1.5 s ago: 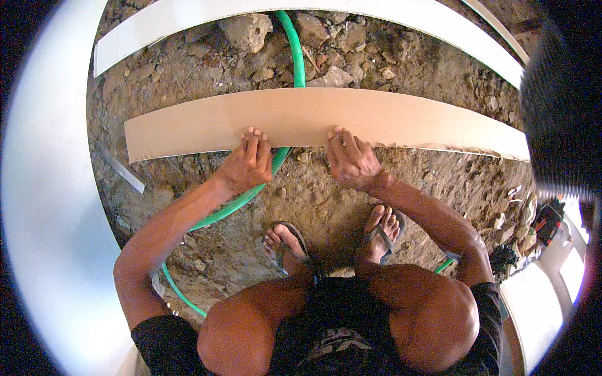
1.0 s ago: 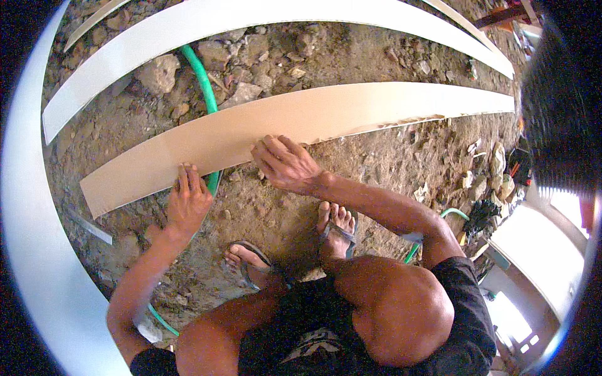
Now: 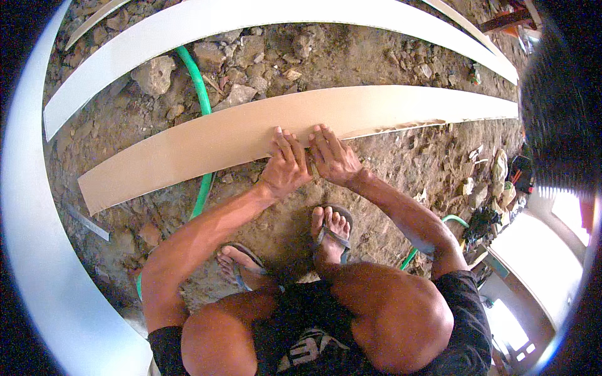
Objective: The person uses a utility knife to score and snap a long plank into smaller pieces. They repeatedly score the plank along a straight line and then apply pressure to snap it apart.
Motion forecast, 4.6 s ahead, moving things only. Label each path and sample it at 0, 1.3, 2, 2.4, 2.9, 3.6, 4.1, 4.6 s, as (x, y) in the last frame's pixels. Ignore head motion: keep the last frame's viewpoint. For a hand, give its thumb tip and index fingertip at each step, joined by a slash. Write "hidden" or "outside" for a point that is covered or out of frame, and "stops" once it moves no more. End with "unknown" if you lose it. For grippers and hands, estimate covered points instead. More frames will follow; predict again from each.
long tan plasterboard plank: (277, 122) (235, 135) (213, 141) (208, 142) (202, 143) (194, 147) (181, 151) (177, 153)
left hand: (295, 157)/(293, 140) (237, 173)/(232, 154) (193, 189)/(189, 169) (195, 185)/(188, 171) (178, 190)/(173, 174) (166, 198)/(162, 183) (134, 206)/(129, 191) (125, 207)/(119, 194)
right hand: (319, 155)/(316, 135) (266, 167)/(255, 150) (245, 170)/(230, 157) (230, 173)/(214, 159) (231, 181)/(217, 163) (175, 184)/(171, 179) (168, 185)/(160, 176) (137, 197)/(131, 189)

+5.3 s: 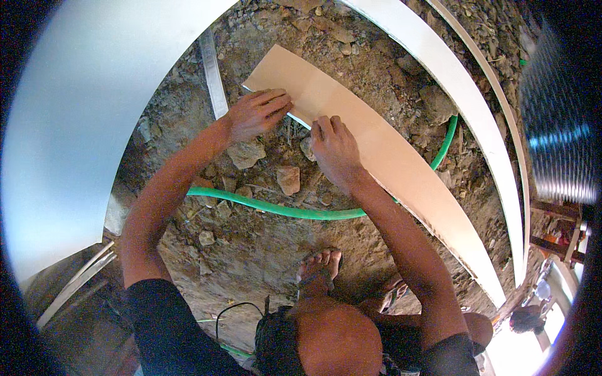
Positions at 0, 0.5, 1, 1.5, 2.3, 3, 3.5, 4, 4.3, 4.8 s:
long tan plasterboard plank: (400, 169) (404, 174) (404, 178) (397, 173) (407, 188) (411, 190) (415, 191) (433, 210) (418, 205) (419, 197)
left hand: (276, 118)/(288, 106) (317, 150)/(329, 140) (319, 148)/(332, 139) (351, 170)/(361, 163) (332, 162)/(338, 157) (391, 205)/(401, 199) (383, 194)/(395, 189) (379, 196)/(389, 192) (371, 199)/(383, 189) (274, 203)/(255, 192)
right hand: (317, 142)/(320, 131) (347, 165)/(346, 148) (382, 189)/(387, 175) (378, 193)/(381, 180) (418, 228)/(425, 217) (418, 226)/(421, 217) (409, 216)/(411, 206) (486, 265)/(488, 257) (481, 295)/(483, 293) (475, 271)/(478, 269)

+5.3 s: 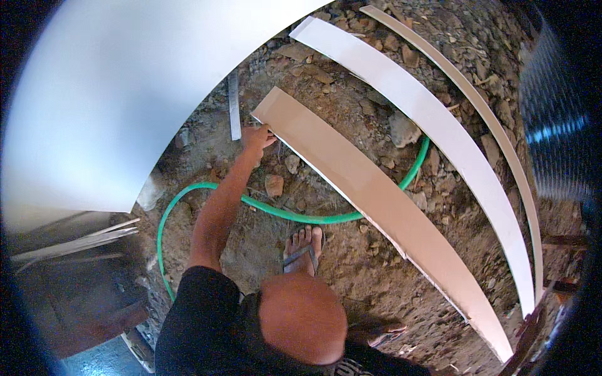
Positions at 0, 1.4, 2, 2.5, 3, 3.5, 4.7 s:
long tan plasterboard plank: (400, 214) (378, 180) (370, 179) (371, 179) (374, 182) (375, 184) (381, 187)
utility knife: hidden (275, 114) (276, 118) (278, 123) (293, 131) (312, 149) (345, 174)
left hand: (267, 125)/(269, 133) (271, 124)/(269, 123) (268, 123)/(266, 126) (269, 126)/(267, 128) (271, 125)/(271, 128) (268, 124)/(268, 127) (301, 134)/(288, 130)
right hand: (526, 300)/(531, 296) (279, 120)/(286, 122) (278, 126)/(287, 122) (282, 133)/(291, 128) (295, 140)/(306, 137) (317, 160)/(326, 155) (342, 178)/(352, 177)

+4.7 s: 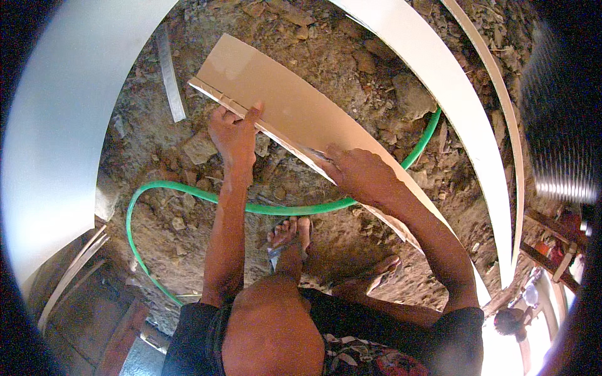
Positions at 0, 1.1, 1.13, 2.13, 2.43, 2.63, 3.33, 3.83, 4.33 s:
long tan plasterboard plank: (367, 162) (382, 176) (382, 177) (385, 185) (396, 199) (396, 199) (401, 198) (397, 196) (396, 192)
utility knife: (325, 157) (339, 174) (342, 176) (382, 206) (406, 206) (389, 198) (397, 203) (383, 200) (364, 192)
left hand: (259, 106)/(239, 101) (257, 108)/(236, 102) (257, 108)/(237, 103) (255, 106)/(238, 103) (258, 135)/(244, 126) (278, 189)/(257, 164) (335, 172)/(331, 174) (337, 171)/(330, 172) (333, 168)/(328, 167)
right hand: (323, 166)/(334, 157) (359, 193)/(356, 179) (361, 194)/(358, 180) (390, 220)/(397, 212) (410, 218)/(414, 212) (393, 216)/(394, 201) (397, 224)/(398, 220) (391, 212)/(388, 200) (376, 206)/(376, 194)

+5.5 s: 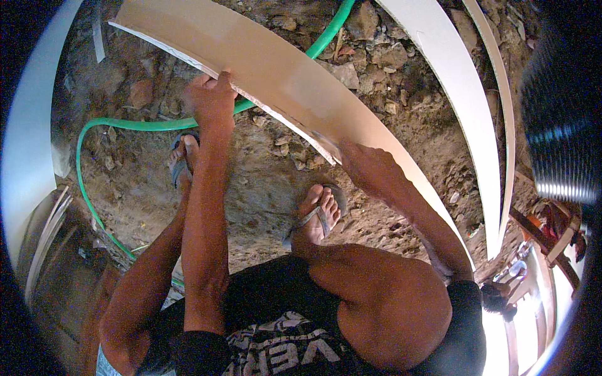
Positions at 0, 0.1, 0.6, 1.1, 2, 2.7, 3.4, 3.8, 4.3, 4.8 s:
long tan plasterboard plank: (320, 105) (320, 105) (321, 106) (324, 109) (323, 105) (338, 106) (349, 122) (353, 131) stops
utility knife: (333, 148) (342, 152) (346, 158) (370, 176) (333, 154) (344, 155) (363, 160) (349, 161) stops
thin plasterboard offcut strip: hidden hidden hidden hidden (213, 91) (229, 103) stops
left hand: (230, 71)/(228, 72) (229, 74)/(227, 74) (229, 73)/(227, 74) (223, 74)/(221, 79) (323, 148)/(321, 152) (296, 78)/(284, 46) (347, 159)/(342, 161) (341, 162)/(335, 163) stops
right hand: (347, 160)/(348, 151) (353, 166)/(353, 156) (357, 174)/(357, 161) (381, 189)/(381, 177) (346, 170)/(347, 152) (355, 174)/(362, 165) (372, 177)/(375, 165) (358, 176)/(359, 163) (357, 174)/(359, 165) (362, 177)/(361, 160)

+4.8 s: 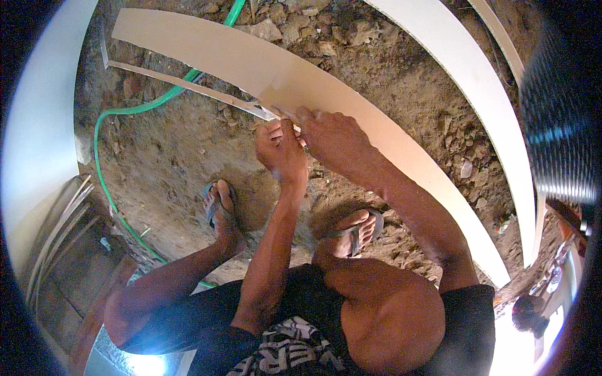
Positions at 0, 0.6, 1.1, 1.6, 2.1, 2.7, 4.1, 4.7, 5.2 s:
long tan plasterboard plank: (306, 92) (310, 98) (316, 107) (321, 108) (321, 109) (324, 113) (346, 134) (347, 136) (351, 140)
utility knife: (292, 117) (329, 140) (365, 159) (352, 156) (358, 161) (375, 177) (423, 214) (441, 222) (429, 216)
left hand: (285, 119)/(284, 124) (284, 119)/(280, 124) (301, 126)/(298, 131) (315, 134)/(307, 134) (313, 131)/(303, 130) (312, 133)/(300, 132) (303, 133)/(289, 128) (296, 136)/(281, 128) (292, 131)/(279, 125)
right hand: (312, 135)/(309, 116) (349, 159)/(347, 146) (381, 173)/(380, 163) (370, 174)/(367, 162) (378, 180)/(376, 167) (395, 197)/(392, 185) (431, 227)/(431, 218) (446, 236)/(446, 228) (434, 229)/(435, 223)

